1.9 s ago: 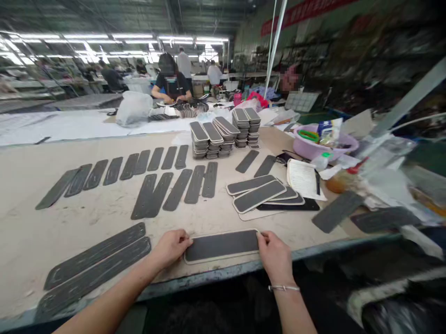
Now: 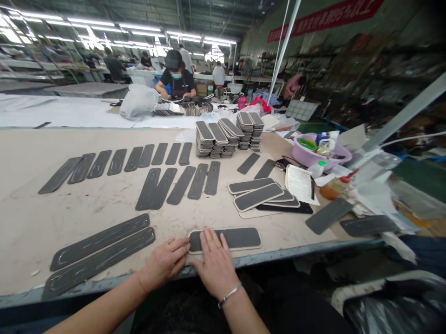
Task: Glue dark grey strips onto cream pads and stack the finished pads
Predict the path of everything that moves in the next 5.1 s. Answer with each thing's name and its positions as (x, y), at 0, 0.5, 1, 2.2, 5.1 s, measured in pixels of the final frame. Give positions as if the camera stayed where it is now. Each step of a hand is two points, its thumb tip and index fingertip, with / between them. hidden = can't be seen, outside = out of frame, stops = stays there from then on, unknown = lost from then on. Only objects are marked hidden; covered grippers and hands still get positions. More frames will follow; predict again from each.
dark grey strip: (229, 239) (222, 239) (228, 236) (247, 189) (251, 193)
cream pad: (233, 249) (222, 251) (230, 248) (259, 197) hidden
left hand: (184, 254)/(191, 248) (179, 250)/(187, 246) (226, 266)/(228, 235) (257, 186)/(252, 187) outside
right hand: (193, 262)/(202, 234) (244, 246)/(251, 227) (243, 245)/(252, 226) (259, 262)/(255, 253) unknown

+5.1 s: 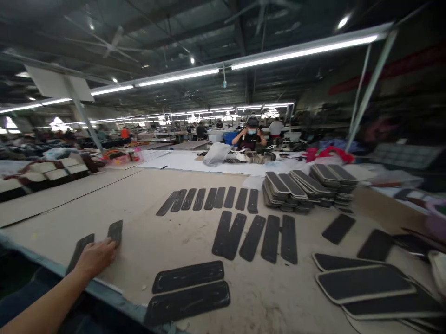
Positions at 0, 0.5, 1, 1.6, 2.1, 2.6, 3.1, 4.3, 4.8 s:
dark grey strip: (114, 236) (235, 247) outside outside outside outside outside outside outside
left hand: (117, 250)/(114, 254) (218, 262)/(215, 257) outside outside outside outside outside outside outside

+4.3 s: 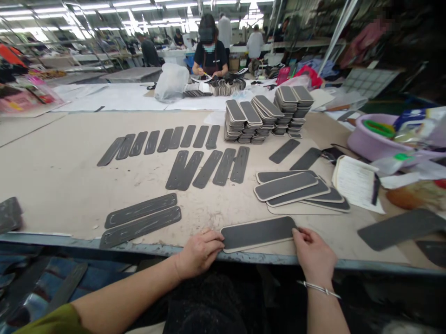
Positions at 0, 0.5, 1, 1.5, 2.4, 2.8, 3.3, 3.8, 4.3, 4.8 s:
dark grey strip: (258, 233) (257, 234) (257, 233) (255, 233) (256, 236) (254, 237) (254, 235) (258, 235) (262, 237) (269, 242)
cream pad: (259, 244) (259, 245) (259, 244) (260, 245) (263, 248) (257, 252) (259, 249) (268, 252) (274, 258) (288, 270)
left hand: (219, 249)/(226, 248) (222, 251)/(230, 250) (222, 252)/(229, 252) (223, 252)/(229, 251) (222, 252)/(228, 252) (216, 255)/(228, 248) (229, 259)/(238, 235) (229, 250)/(238, 234) (233, 238)/(233, 232) (246, 230)/(238, 235)
right hand: (296, 230)/(298, 231) (296, 231)/(298, 230) (296, 229)/(298, 230) (298, 229)/(297, 229) (259, 240)/(266, 219) (272, 234)/(284, 217) (272, 233)/(284, 216) (279, 236)/(290, 221) (297, 238)/(310, 223) (324, 241)/(311, 238)

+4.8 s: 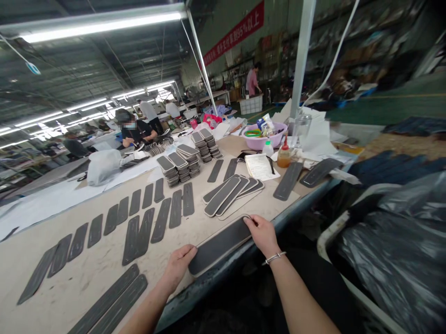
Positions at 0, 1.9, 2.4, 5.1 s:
dark grey strip: (220, 245) (220, 214) (221, 190) (221, 190)
cream pad: (222, 253) (225, 219) hidden hidden
left hand: (197, 248)/(197, 257) (220, 200)/(219, 204) (233, 205)/(230, 205) outside
right hand: (246, 218)/(245, 221) (260, 210)/(251, 215) (242, 232)/(238, 230) (232, 248)/(230, 234)

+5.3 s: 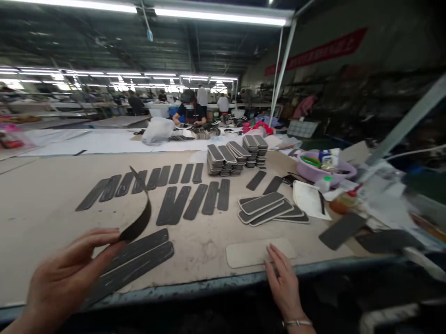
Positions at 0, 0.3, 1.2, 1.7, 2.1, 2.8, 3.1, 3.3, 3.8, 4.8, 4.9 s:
dark grey strip: (141, 213) (262, 265) (268, 251) (265, 250) (263, 251) (262, 250) (262, 249) (260, 249) (263, 248) (263, 252) (261, 253)
cream pad: (258, 252) (282, 258) (282, 258) (272, 258) (269, 258) (266, 255) (263, 253) (265, 252) (269, 250) (271, 258) (270, 261)
left hand: (132, 249)/(130, 243) (213, 266)/(208, 263) (237, 249)/(230, 255) (231, 254)/(228, 261) (230, 254)/(228, 260) (230, 263)/(234, 260) (231, 262)/(232, 264) (231, 262)/(233, 264) (231, 262)/(232, 264) (229, 259)/(231, 259) (227, 253)/(229, 251)
right hand: (268, 264)/(269, 249) (290, 256)/(277, 246) (296, 249)/(293, 250) (295, 251)/(294, 252) (295, 253)/(294, 253) (294, 251)/(296, 251) (293, 251)/(296, 251) (294, 250)/(296, 250) (282, 249)/(288, 239) (281, 245)/(291, 235) (281, 245)/(291, 235)

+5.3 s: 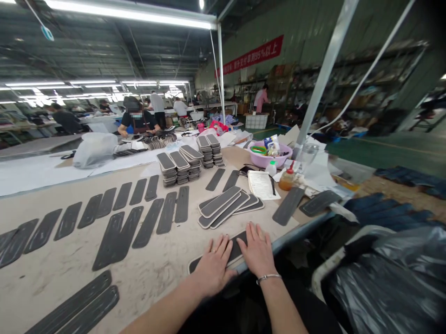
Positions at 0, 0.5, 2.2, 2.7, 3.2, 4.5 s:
dark grey strip: (230, 250) (229, 250) (229, 224) stops
left hand: (235, 273)/(234, 242) (217, 258)/(216, 247) (248, 193)/(247, 191) (249, 196)/(248, 192) (252, 187)/(253, 186) (154, 266)/(157, 263)

